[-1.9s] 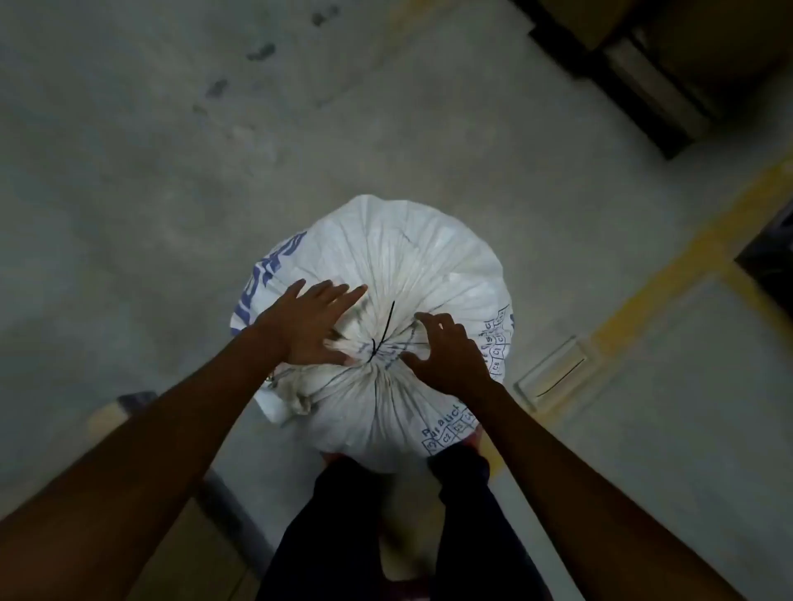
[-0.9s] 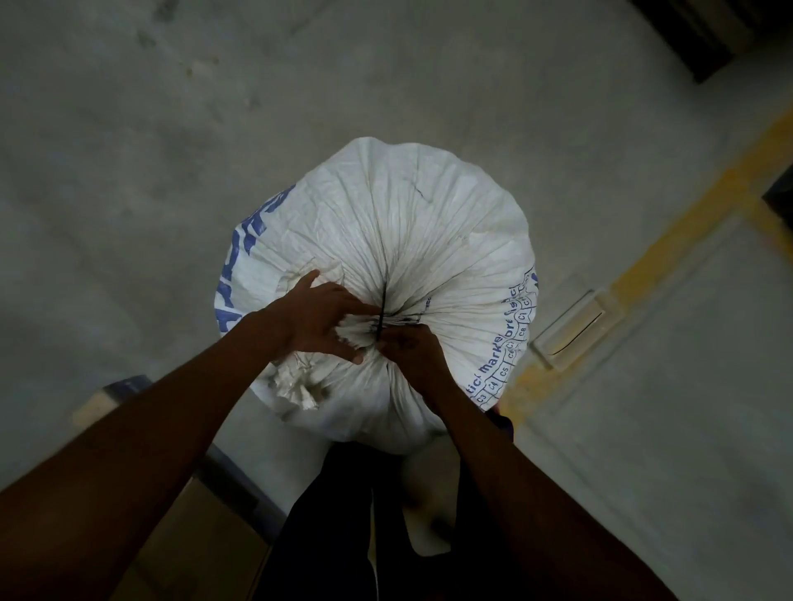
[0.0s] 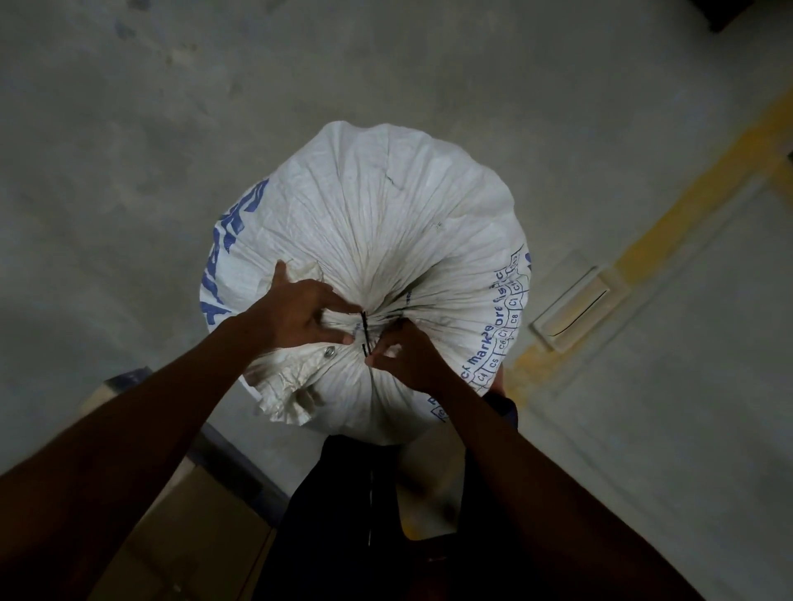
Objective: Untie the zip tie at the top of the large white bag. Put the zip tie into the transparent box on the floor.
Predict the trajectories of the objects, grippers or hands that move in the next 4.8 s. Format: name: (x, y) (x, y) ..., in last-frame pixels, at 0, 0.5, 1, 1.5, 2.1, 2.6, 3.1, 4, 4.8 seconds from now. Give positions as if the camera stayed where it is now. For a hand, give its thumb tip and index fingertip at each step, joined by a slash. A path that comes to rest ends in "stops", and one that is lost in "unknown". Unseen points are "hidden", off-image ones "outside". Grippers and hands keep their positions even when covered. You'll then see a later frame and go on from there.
black zip tie: (367, 335) (363, 317) (363, 300) (352, 285) (424, 252) (597, 282) (631, 338) (587, 327) hidden
left hand: (354, 333)/(363, 305) (362, 309)/(360, 303) (360, 262)/(355, 274) (342, 238)/(338, 240) (372, 227)/(367, 234) (534, 259)/(524, 264) (611, 309)/(608, 309) (575, 308)/(589, 290) (604, 240)/(644, 155)
right hand: (369, 365)/(380, 362) (385, 364)/(383, 358) (391, 310)/(389, 312) (355, 290)/(353, 293) (424, 252)/(418, 256) (606, 268)/(618, 244) (634, 328)/(629, 324) (582, 323)/(593, 312) (618, 266)/(667, 196)

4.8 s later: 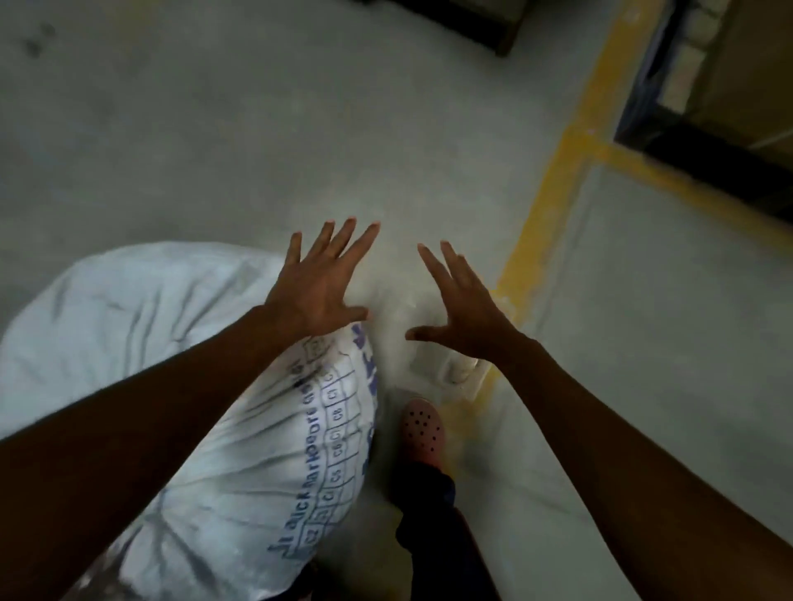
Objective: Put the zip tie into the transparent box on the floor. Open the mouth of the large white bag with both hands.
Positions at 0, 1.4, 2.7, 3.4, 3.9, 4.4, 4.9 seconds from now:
large white woven bag: (198, 415) (198, 415) (194, 420) (215, 417) (209, 423) (202, 412) (194, 412)
left hand: (378, 311)/(374, 217) outside outside outside/(130, 518) outside/(92, 588) outside/(78, 587) outside
right hand: (401, 334)/(425, 245) outside outside/(121, 554) outside/(193, 509) outside/(203, 510) (191, 584)/(216, 494) (122, 507)/(136, 404)

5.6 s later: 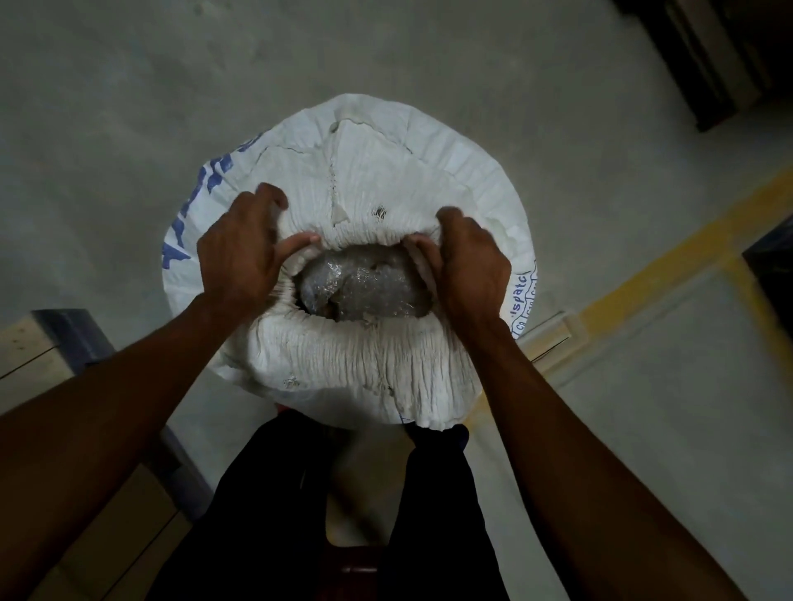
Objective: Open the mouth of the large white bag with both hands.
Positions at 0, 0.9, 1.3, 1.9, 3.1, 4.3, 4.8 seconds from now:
left hand: (321, 231)/(278, 208) (336, 202)/(306, 210) (287, 172)/(303, 210) (308, 154)/(261, 191) (238, 206)/(230, 258) (300, 318)/(314, 299) (327, 307)/(308, 248)
right hand: (416, 231)/(446, 221) (439, 205)/(447, 246) (450, 190)/(457, 235) (447, 160)/(430, 205) (486, 210)/(445, 245) (415, 316)/(423, 318) (410, 296)/(427, 240)

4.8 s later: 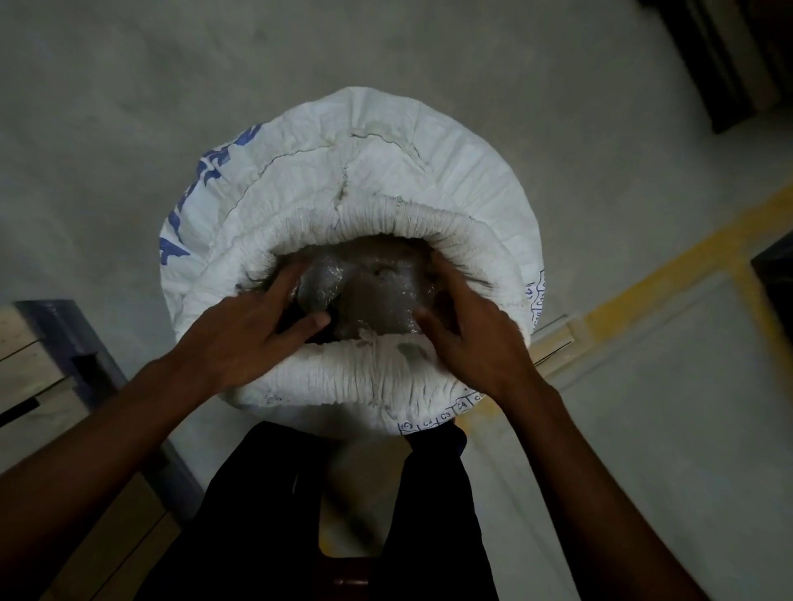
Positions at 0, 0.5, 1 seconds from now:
large white woven bag: (352, 264) (365, 241) (354, 237)
left hand: (326, 320)/(307, 251) (305, 176)/(295, 147) (324, 196)/(293, 115)
right hand: (416, 309)/(436, 248) (436, 194)/(463, 155) (434, 194)/(444, 148)

